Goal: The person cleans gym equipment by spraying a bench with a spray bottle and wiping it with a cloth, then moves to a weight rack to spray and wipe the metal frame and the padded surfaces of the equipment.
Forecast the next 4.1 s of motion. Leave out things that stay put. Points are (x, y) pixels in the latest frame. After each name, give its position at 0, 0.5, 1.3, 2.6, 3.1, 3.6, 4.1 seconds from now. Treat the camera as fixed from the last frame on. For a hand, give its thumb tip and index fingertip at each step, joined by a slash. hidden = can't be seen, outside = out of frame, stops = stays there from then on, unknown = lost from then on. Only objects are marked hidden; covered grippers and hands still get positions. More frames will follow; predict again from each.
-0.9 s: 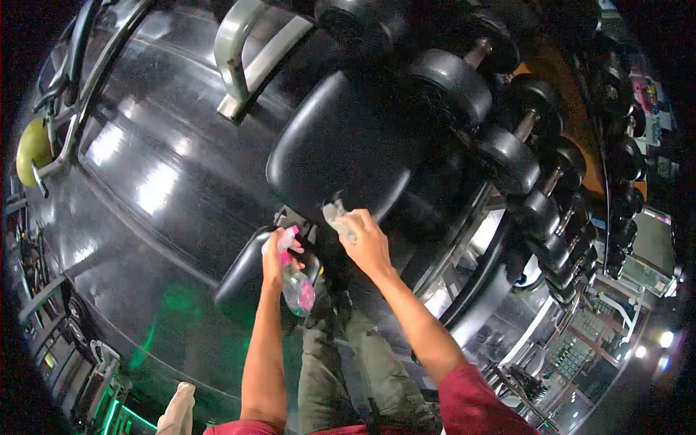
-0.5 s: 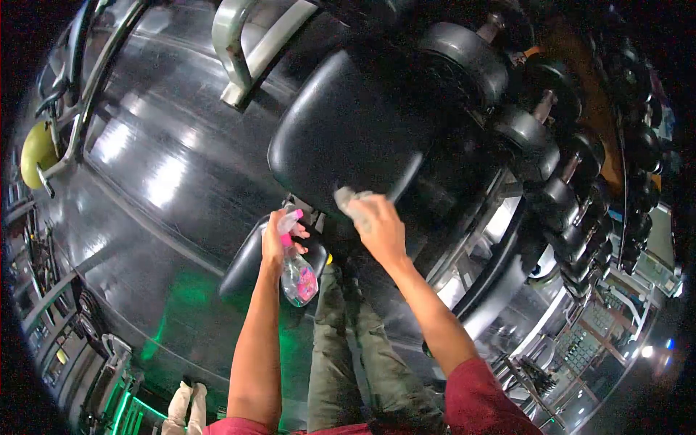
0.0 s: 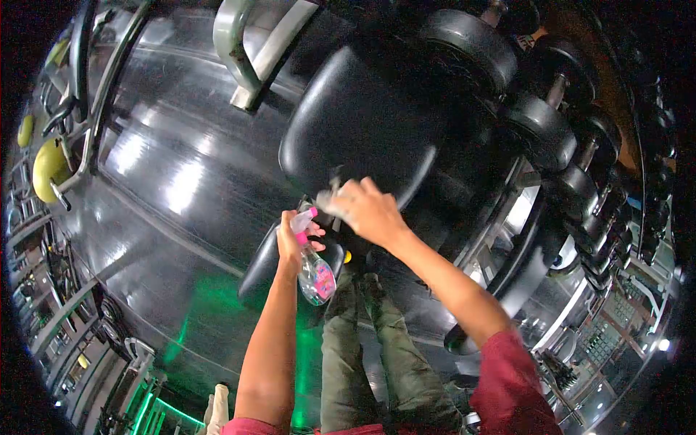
clear spray bottle with pink nozzle: (313, 264) (315, 265) (283, 274) (284, 274) (282, 273) (287, 286) (294, 316)
grey cleaning cloth: (333, 203) (335, 203) (281, 153) (353, 220) (371, 226) (404, 274) (365, 306)
left hand: (290, 209)/(312, 216) (292, 212)/(314, 218) (275, 223)/(296, 232) (276, 221)/(297, 230) (269, 216)/(292, 228) (278, 232)/(294, 241) (270, 273)/(284, 271)
right hand: (347, 209)/(337, 202) (338, 209)/(326, 205) (288, 157)/(280, 146) (356, 227)/(351, 220) (379, 231)/(374, 227) (405, 265)/(409, 255) (369, 296)/(369, 287)

